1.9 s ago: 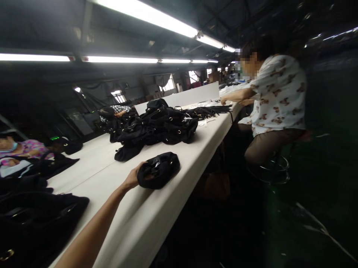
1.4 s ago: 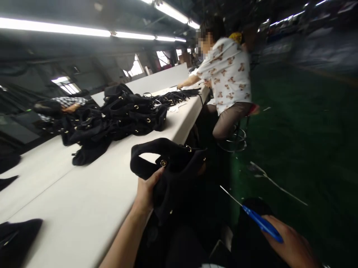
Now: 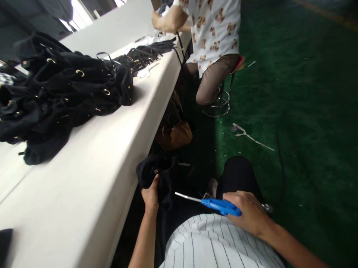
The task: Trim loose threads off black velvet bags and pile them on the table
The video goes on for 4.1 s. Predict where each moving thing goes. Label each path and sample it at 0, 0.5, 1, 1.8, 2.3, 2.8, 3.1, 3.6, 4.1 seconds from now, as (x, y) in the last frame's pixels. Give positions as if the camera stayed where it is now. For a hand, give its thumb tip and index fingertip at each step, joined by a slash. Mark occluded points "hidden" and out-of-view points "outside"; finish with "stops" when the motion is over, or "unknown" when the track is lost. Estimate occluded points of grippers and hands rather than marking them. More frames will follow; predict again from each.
black velvet bag: (160, 182) (165, 182) (166, 181) (179, 208) (180, 207) stops
blue air blow gun: (219, 205) (224, 190) (223, 203) (230, 186) (225, 196) (226, 198) (204, 199) (193, 203) (217, 179)
left hand: (158, 174)/(152, 175) (164, 175)/(157, 174) (164, 176)/(157, 176) (168, 215)/(174, 212) (172, 216)/(179, 214) (171, 217)/(177, 214) (178, 211)/(181, 214) (181, 210)/(183, 212) (173, 214)/(175, 207)
right hand: (228, 208)/(231, 213) (228, 196)/(231, 200) (234, 207)/(235, 210) (234, 190)/(240, 195) (231, 196)/(237, 202) (231, 198)/(238, 203) (210, 197)/(215, 200) (199, 201)/(202, 204) (218, 183)/(225, 188)

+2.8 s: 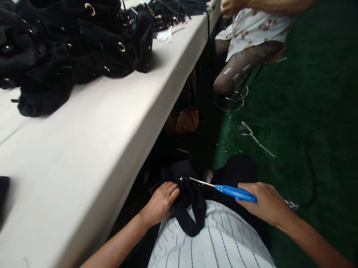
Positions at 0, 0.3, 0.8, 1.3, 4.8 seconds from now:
blue air blow gun: (234, 192) (213, 189) (200, 191) (229, 174) hidden
left hand: (174, 198)/(181, 197) (182, 194)/(185, 197) (185, 194)/(186, 196) (176, 196)/(179, 190) unknown
right hand: (239, 193)/(245, 200) (219, 188)/(224, 193) (207, 190)/(211, 194) (230, 177)/(236, 184) unknown

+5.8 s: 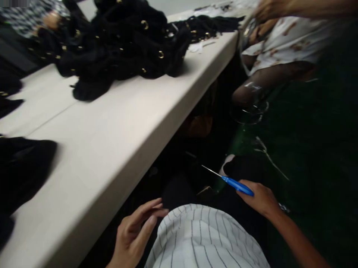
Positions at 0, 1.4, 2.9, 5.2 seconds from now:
blue air blow gun: (237, 185) (238, 149) (226, 144) hidden
left hand: (149, 211)/(153, 193) (192, 154)/(194, 153) unknown
right hand: (243, 190)/(243, 193) (236, 149)/(237, 150) (229, 147)/(226, 144) unknown

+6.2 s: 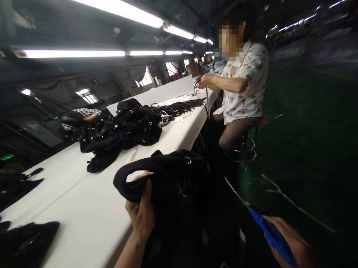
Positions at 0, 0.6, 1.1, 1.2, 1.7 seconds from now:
blue air blow gun: (270, 233) (257, 250) (237, 210) (240, 208) (238, 215)
black velvet bag: (171, 190) outside (229, 266) (231, 263) outside
left hand: (150, 181)/(150, 176) (200, 243)/(199, 232) (215, 250)/(213, 246) outside/(213, 241) outside
right hand: (269, 235)/(263, 219) (246, 249)/(246, 227) (240, 217)/(238, 210) (243, 214)/(240, 207) (244, 221)/(240, 216)

